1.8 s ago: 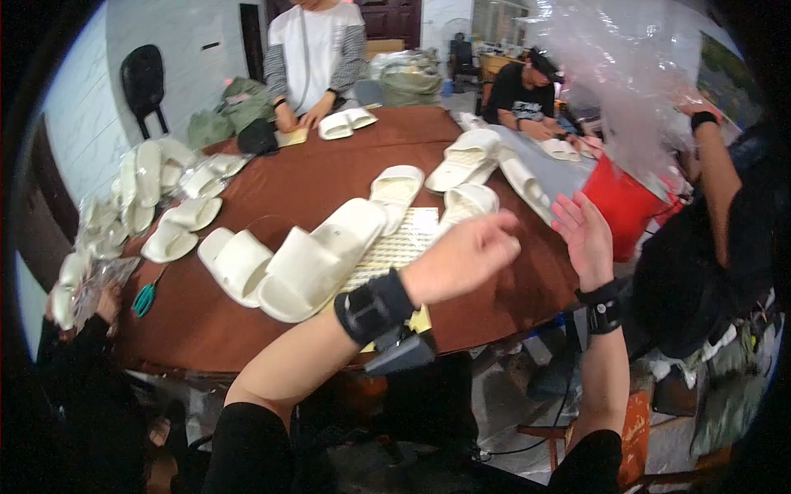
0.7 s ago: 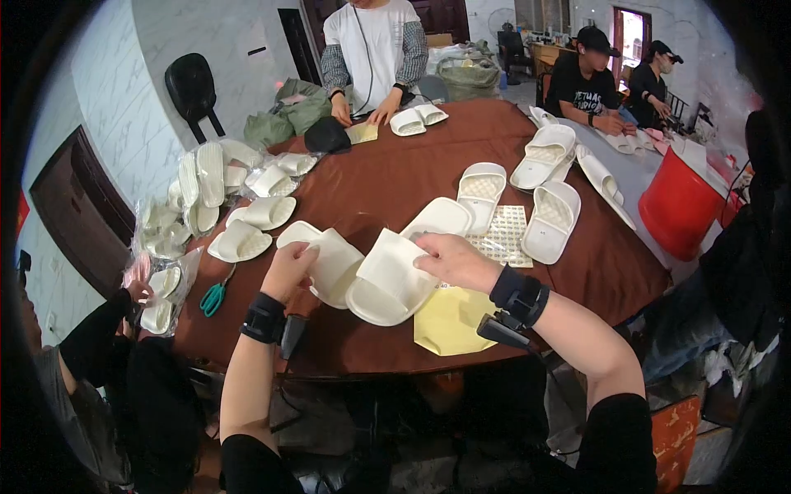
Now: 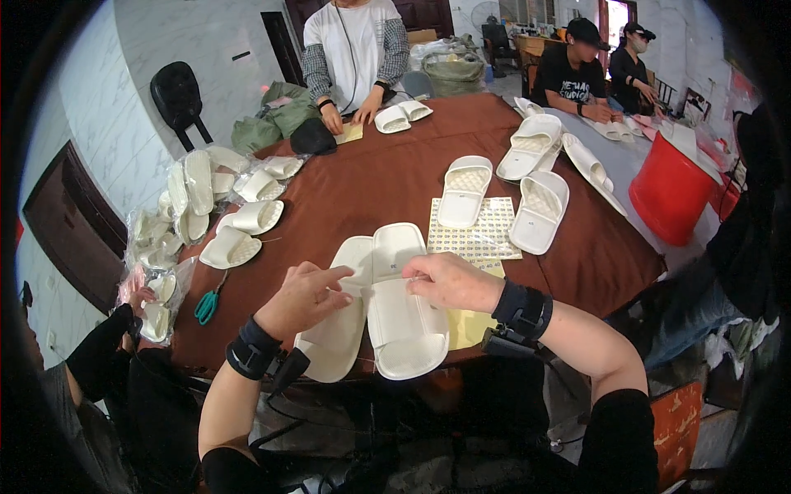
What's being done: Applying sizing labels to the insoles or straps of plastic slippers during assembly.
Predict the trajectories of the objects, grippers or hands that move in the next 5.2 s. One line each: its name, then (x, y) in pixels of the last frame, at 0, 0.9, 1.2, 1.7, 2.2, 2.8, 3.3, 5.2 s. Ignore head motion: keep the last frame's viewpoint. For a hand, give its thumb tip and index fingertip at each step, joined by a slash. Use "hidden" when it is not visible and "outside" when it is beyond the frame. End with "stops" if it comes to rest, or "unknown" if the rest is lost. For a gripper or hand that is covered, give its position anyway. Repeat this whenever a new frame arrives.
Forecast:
white slide slipper with ribbed insole: (339, 315) (349, 283) (416, 242) (414, 241) (414, 241) (415, 287) (407, 301) (415, 307)
white slide slipper with ribbed insole: (405, 303) (292, 313) (385, 301) (370, 285) (327, 291) stops
left hand: (344, 298)/(348, 273) (265, 252)/(289, 252) (309, 235)/(334, 230) (410, 342)/(419, 300) (319, 356)/(335, 328) (378, 356)/(381, 326) (416, 366)/(409, 335) (410, 356)/(410, 335)
right hand: (412, 291)/(409, 279) (479, 331)/(473, 317) (485, 338)/(477, 319) (459, 344)/(457, 325) (454, 309)/(438, 284) (436, 279)/(442, 275) (445, 307)/(432, 293) (441, 302)/(429, 293)

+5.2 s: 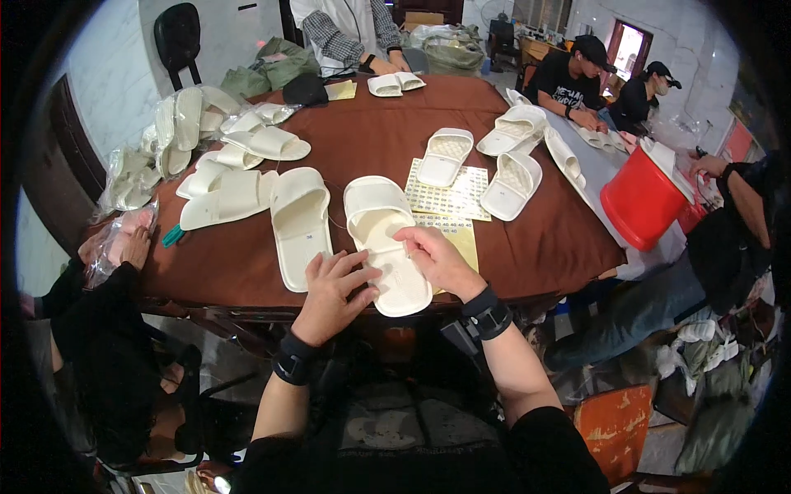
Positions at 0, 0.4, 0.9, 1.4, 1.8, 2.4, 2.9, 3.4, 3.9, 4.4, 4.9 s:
white slide slipper with ribbed insole: (384, 243) (381, 238) (379, 223) (385, 219) (383, 218) (386, 218) (385, 219) (382, 229) (380, 219) (383, 217) (383, 229)
left hand: (373, 294)/(375, 273) (374, 290)/(373, 265) (378, 287)/(367, 260) (365, 291)/(364, 264) (360, 291)/(362, 267) (368, 291)/(362, 269) (369, 292)/(370, 262) (374, 294)/(365, 261) (369, 294)/(360, 259) (369, 294)/(361, 258) (305, 277)/(299, 254)
right hand: (409, 245)/(398, 235) (412, 241)/(396, 225) (379, 249)/(371, 244) (373, 253)/(366, 243) (368, 254)/(362, 241) (366, 254)/(364, 246) (378, 254)/(372, 243) (387, 249)/(375, 240) (375, 278)/(368, 259) (376, 288)/(368, 268) (401, 305)/(385, 278)

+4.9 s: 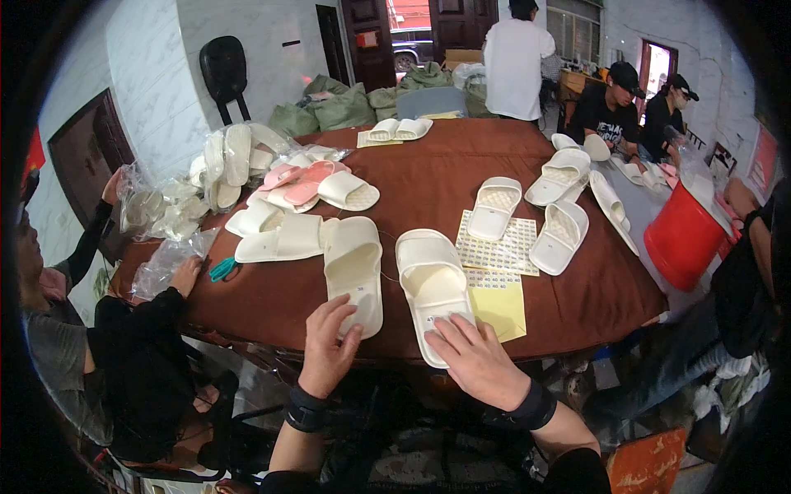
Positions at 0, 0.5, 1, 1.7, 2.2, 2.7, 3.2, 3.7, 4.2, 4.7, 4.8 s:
white slide slipper with ribbed insole: (435, 291) (430, 244) (586, 131) (657, 164) (657, 164) (657, 164) hidden hidden hidden hidden hidden
white slide slipper with ribbed insole: (353, 274) (354, 282) (530, 189) (630, 170) (630, 170) (630, 170) hidden hidden hidden hidden hidden
white slide slipper with quilted insole: (284, 238) (284, 238) (284, 238) (284, 238) (298, 237) (332, 248) (362, 286) (371, 309) stops
white slide slipper with quilted insole: (344, 191) (344, 191) (344, 191) (344, 191) (344, 191) (344, 191) (344, 191) (344, 191) (344, 191) (378, 235) (380, 235)
left hand: (355, 329)/(352, 308) (308, 304)/(311, 302) (305, 304)/(312, 303) (299, 282)/(301, 272) (291, 232)/(281, 223) (314, 245)/(318, 237) (339, 287)/(346, 259) (344, 309)/(347, 290) (338, 264)/(339, 248) (351, 235)/(345, 221) (351, 236)/(347, 217)
right hand: (448, 362)/(435, 336) (486, 293)/(474, 264) (620, 181)/(624, 151) (563, 272)/(562, 252) (546, 302)/(547, 286) (546, 301)/(548, 287) (547, 301)/(547, 290) (556, 300)/(555, 288) (557, 298)/(556, 286) (546, 302)/(546, 290) (545, 301)/(547, 290)

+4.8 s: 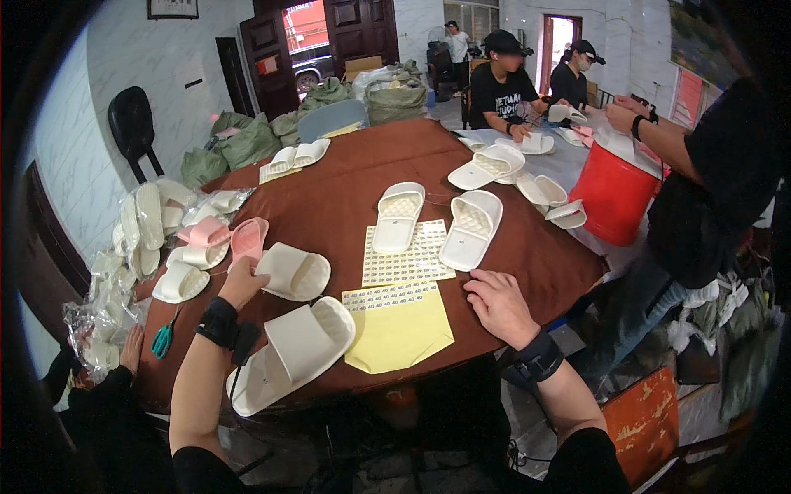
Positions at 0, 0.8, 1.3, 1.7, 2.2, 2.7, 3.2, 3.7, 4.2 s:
white slide slipper with quilted insole: (293, 354) (293, 354) (293, 354) (293, 354) (293, 354) (298, 336) (251, 301) (216, 311) (257, 297)
white slide slipper with quilted insole: (290, 272) (293, 292) (279, 283) (261, 298) (257, 306) (262, 294) (231, 353) (249, 308) (255, 339)
left hand: (265, 278)/(258, 261) (262, 296)/(268, 281) (235, 308)/(243, 291) (257, 341)/(253, 313) (267, 346)/(260, 317) (257, 316)/(261, 308) (225, 292)/(232, 285) (202, 299)/(212, 286) (234, 305)/(238, 291)

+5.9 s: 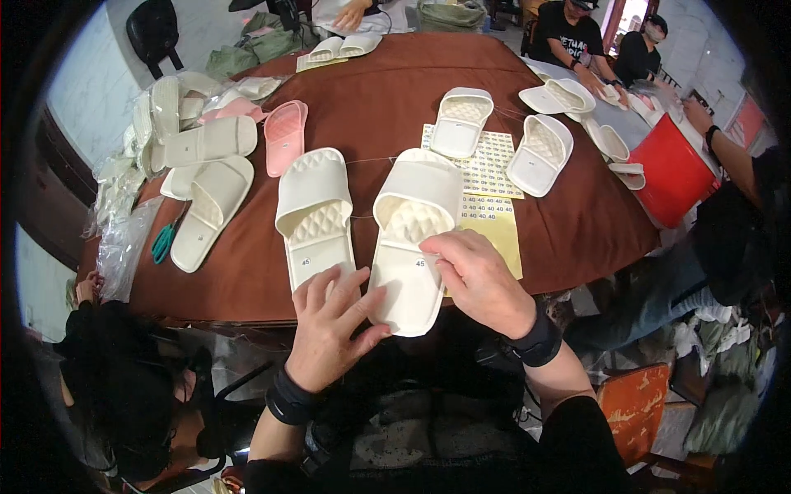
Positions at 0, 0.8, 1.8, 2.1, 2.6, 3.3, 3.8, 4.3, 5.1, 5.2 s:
white slide slipper with quilted insole: (413, 240) (414, 233) (412, 230) (424, 228) (418, 224) (422, 222) (423, 223) (421, 224) (417, 232) (418, 231)
left hand: (381, 328)/(376, 291) (412, 333)/(393, 290) (411, 331)/(393, 287) (421, 329)/(407, 285) (423, 325)/(406, 281) unknown
right hand: (446, 261)/(432, 245) (437, 254)/(422, 238) (431, 247)/(419, 227) (441, 250)/(427, 234) (433, 252)/(418, 240) (414, 241)/(400, 227) stops

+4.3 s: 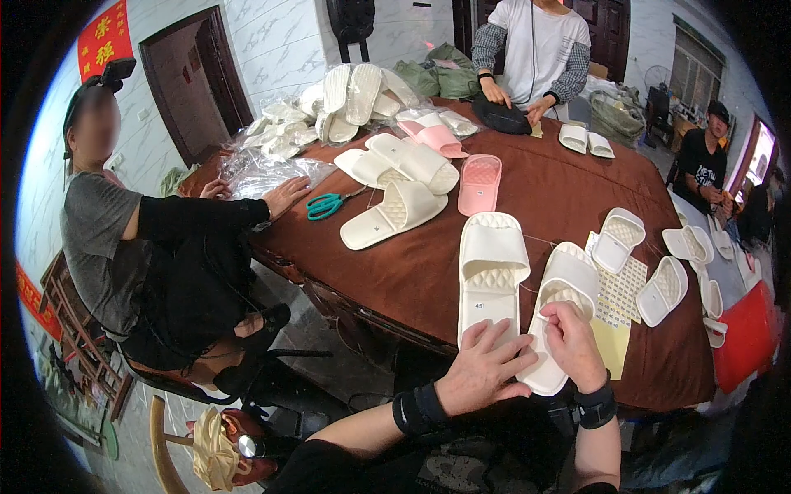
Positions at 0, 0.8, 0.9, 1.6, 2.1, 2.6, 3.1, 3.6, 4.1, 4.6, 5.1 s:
right hand: (551, 326)/(548, 313) (551, 326)/(546, 312) (551, 327)/(546, 312) (556, 322)/(547, 315) (550, 337)/(545, 325) (567, 339)/(560, 326) (551, 351)/(549, 339) (544, 353)/(543, 341) (541, 359)/(542, 342) (544, 357)/(540, 341) (555, 342)/(549, 329)

